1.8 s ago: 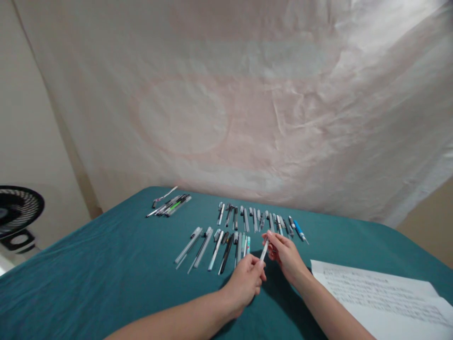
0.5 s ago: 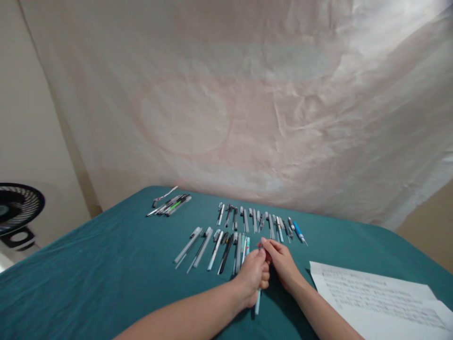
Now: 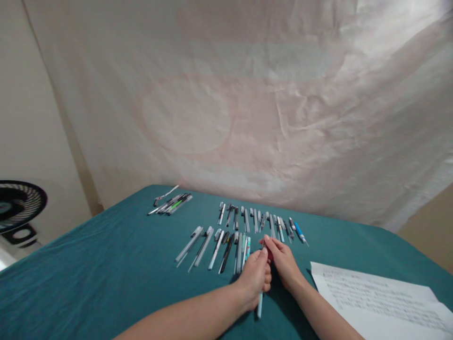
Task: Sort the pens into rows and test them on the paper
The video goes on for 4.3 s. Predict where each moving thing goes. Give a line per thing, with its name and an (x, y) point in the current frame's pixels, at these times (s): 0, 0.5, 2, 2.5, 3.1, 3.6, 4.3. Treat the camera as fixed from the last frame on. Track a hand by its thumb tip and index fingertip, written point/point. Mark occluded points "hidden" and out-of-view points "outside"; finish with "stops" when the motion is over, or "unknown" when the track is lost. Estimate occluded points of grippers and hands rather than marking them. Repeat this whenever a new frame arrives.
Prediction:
white pen barrel: (262, 284) (261, 281) (267, 262) stops
white pen's cap: (264, 244) (256, 239) stops
right hand: (267, 238)/(262, 244) (255, 236)/(257, 237) (273, 236)/(268, 239) (272, 239)/(271, 246) stops

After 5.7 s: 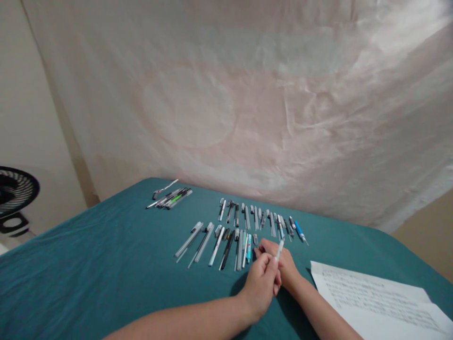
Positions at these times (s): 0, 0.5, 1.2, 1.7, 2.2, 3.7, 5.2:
white pen barrel: (276, 261) (271, 255) (281, 260) (288, 264) (282, 260) (271, 259) (272, 264)
white pen's ink refill: hidden hidden (295, 233) (274, 241) (259, 253) (258, 262) (258, 262)
left hand: (277, 257)/(281, 268) (270, 252)/(277, 263) (282, 262)/(285, 272) (286, 266)/(290, 276) (279, 260)/(285, 272) (189, 199)/(191, 196) unknown
right hand: (258, 251)/(262, 255) (261, 245)/(265, 253) (304, 219)/(299, 221) (274, 231)/(273, 238) (265, 239)/(263, 241) (264, 241)/(261, 245) (270, 242)/(266, 238)

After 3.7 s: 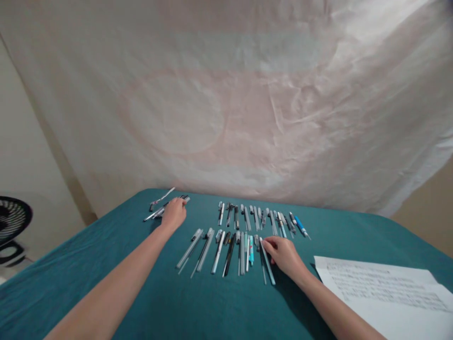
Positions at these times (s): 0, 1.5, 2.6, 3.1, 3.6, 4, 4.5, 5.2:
clear gray pen barrel: (183, 203) hidden (191, 213) (256, 238) (268, 281) (261, 288) stops
clear gray pen's cap: hidden hidden (202, 206) (264, 228) (271, 245) (267, 246) (267, 247) (274, 245)
right hand: (265, 242)/(263, 246) (271, 243)/(267, 239) (274, 240)/(270, 238) (277, 234)/(271, 233) (274, 237)/(265, 238) (270, 241)/(272, 257) (269, 242)/(272, 256) (274, 239)/(272, 238)

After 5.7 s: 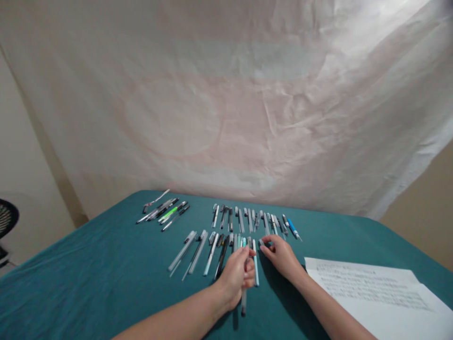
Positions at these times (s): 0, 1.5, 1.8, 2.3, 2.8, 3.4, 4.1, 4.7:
clear gray pen barrel: (245, 287) (236, 233) (236, 234) (236, 234) (235, 235) (235, 234) (234, 235) (229, 233)
left hand: (250, 246)/(253, 255) (236, 231)/(237, 230) (236, 231)/(236, 232) (236, 231)/(236, 236) (235, 231)/(234, 236) (235, 231)/(233, 236) stops
right hand: (264, 246)/(262, 242) (258, 244)/(255, 258) (257, 247)/(257, 256) (257, 247)/(256, 257) (259, 244)/(255, 256) (257, 245)/(254, 254) (256, 249)/(254, 251) (260, 247)/(258, 246)

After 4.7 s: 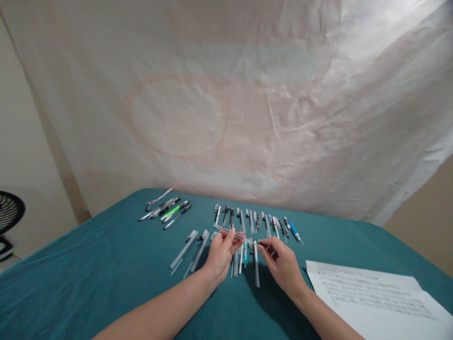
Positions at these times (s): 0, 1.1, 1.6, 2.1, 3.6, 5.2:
clear gray pen barrel: (232, 233) (232, 234) (232, 235) (236, 237) (227, 226) (275, 268)
clear gray pen's ink refill: (260, 245) (266, 253) (265, 255) (265, 254) (269, 271) (269, 271)
left hand: (235, 230)/(233, 235) (233, 231)/(232, 236) (233, 231)/(232, 236) (237, 232)/(235, 237) (228, 223)/(229, 227) unknown
right hand: (262, 248)/(260, 247) (267, 253)/(266, 252) (267, 257)/(269, 253) (265, 250)/(267, 253) (274, 281)/(266, 261) (270, 249)/(270, 250)

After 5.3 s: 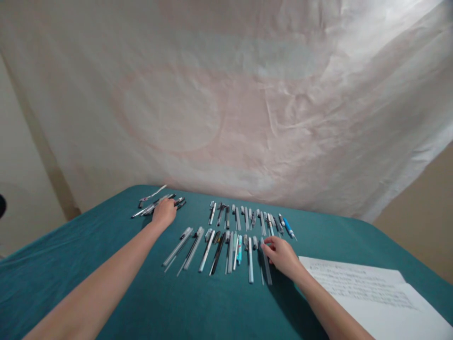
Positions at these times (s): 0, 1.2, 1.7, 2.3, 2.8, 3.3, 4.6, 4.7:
black-grip pen: (177, 208) (255, 251) (249, 270) (245, 272) (245, 280) (246, 280) (251, 269) (251, 268)
black-grip pen's cap: (183, 203) (265, 242) (261, 247) (260, 247) (272, 241) (269, 245) hidden hidden
left hand: (180, 207)/(179, 205) (259, 249)/(258, 246) (261, 244)/(262, 258) (259, 244)/(262, 257) (252, 244)/(254, 250) (252, 244)/(255, 250) (260, 247)/(259, 257) (260, 248)/(259, 257)
right hand: (264, 244)/(264, 244) (269, 234)/(263, 237) (261, 239)/(259, 248) (261, 239)/(261, 252) (270, 237)/(272, 239) (269, 241)/(270, 244) (263, 237)/(260, 244) (262, 238)/(264, 248)

